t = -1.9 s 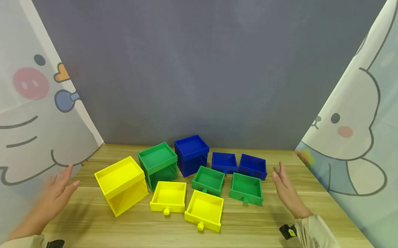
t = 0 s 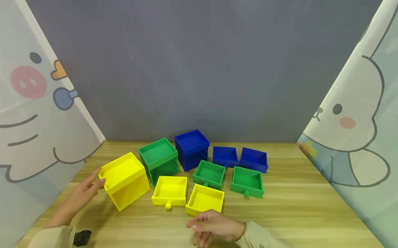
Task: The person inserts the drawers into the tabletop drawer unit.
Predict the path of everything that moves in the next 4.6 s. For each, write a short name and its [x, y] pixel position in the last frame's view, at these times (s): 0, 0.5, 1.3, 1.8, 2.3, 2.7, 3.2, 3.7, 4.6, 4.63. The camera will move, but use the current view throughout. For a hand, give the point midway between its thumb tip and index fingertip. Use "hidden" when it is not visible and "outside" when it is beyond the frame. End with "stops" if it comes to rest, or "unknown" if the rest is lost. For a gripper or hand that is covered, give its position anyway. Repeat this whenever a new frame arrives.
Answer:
yellow plastic drawer with knob: [170, 191] [170, 191] [170, 191] [169, 190] [169, 192] [161, 198] [153, 204] [144, 208] [139, 206] [139, 206]
right hand: [187, 234] [168, 223] [160, 218] [162, 211] [163, 212] [158, 219] [154, 225] [146, 229] [141, 227] [141, 226]

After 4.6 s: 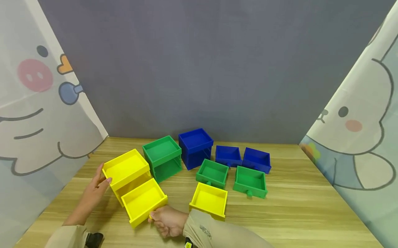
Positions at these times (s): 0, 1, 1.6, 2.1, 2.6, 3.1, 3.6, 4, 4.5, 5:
right hand: [145, 223] [142, 223] [143, 218] [144, 214] stops

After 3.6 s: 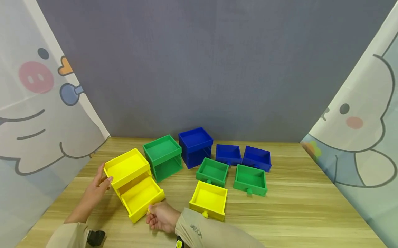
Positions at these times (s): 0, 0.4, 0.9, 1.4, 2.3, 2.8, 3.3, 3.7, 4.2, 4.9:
yellow plastic drawer with knob: [142, 198] [142, 197] [141, 196] [141, 196] [140, 194] [137, 192] [137, 191] [136, 191] [136, 189] [135, 187]
right hand: [144, 215] [143, 214] [141, 215] [143, 213] [143, 209] [137, 206] [137, 205] [136, 203] [136, 201] [135, 199]

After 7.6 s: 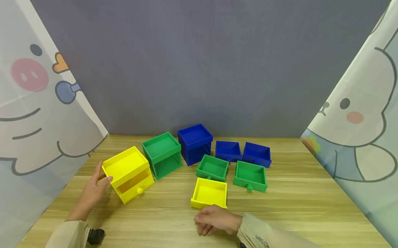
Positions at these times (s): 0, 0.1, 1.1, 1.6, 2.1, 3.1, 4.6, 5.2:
yellow plastic drawer with knob: [210, 194] [211, 194] [212, 194] [212, 193] [212, 194] [204, 194] [181, 185] [167, 183]
right hand: [193, 227] [197, 226] [209, 218] [209, 218] [209, 218] [204, 218] [183, 208] [168, 205]

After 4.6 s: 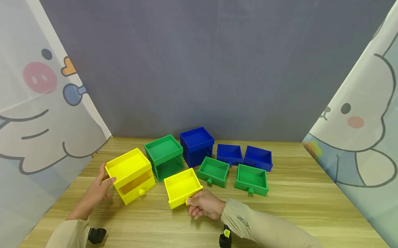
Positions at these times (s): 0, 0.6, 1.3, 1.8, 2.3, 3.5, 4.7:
yellow plastic drawer with knob: [183, 187] [168, 185] [150, 189] [143, 194] [140, 192] [136, 188] [138, 187]
right hand: [184, 209] [169, 207] [151, 210] [144, 215] [142, 212] [136, 205] [137, 203]

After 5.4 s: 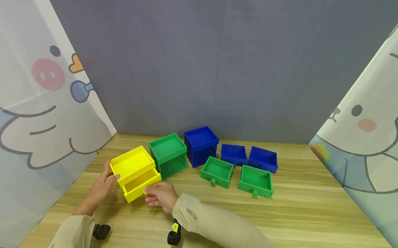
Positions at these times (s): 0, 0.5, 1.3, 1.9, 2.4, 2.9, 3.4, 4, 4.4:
left hand: [108, 169] [107, 169] [108, 169] [110, 168] [139, 156] [152, 149] [152, 152] stops
right hand: [140, 195] [141, 193] [137, 186] [148, 183] [189, 184] [204, 187] [209, 188] stops

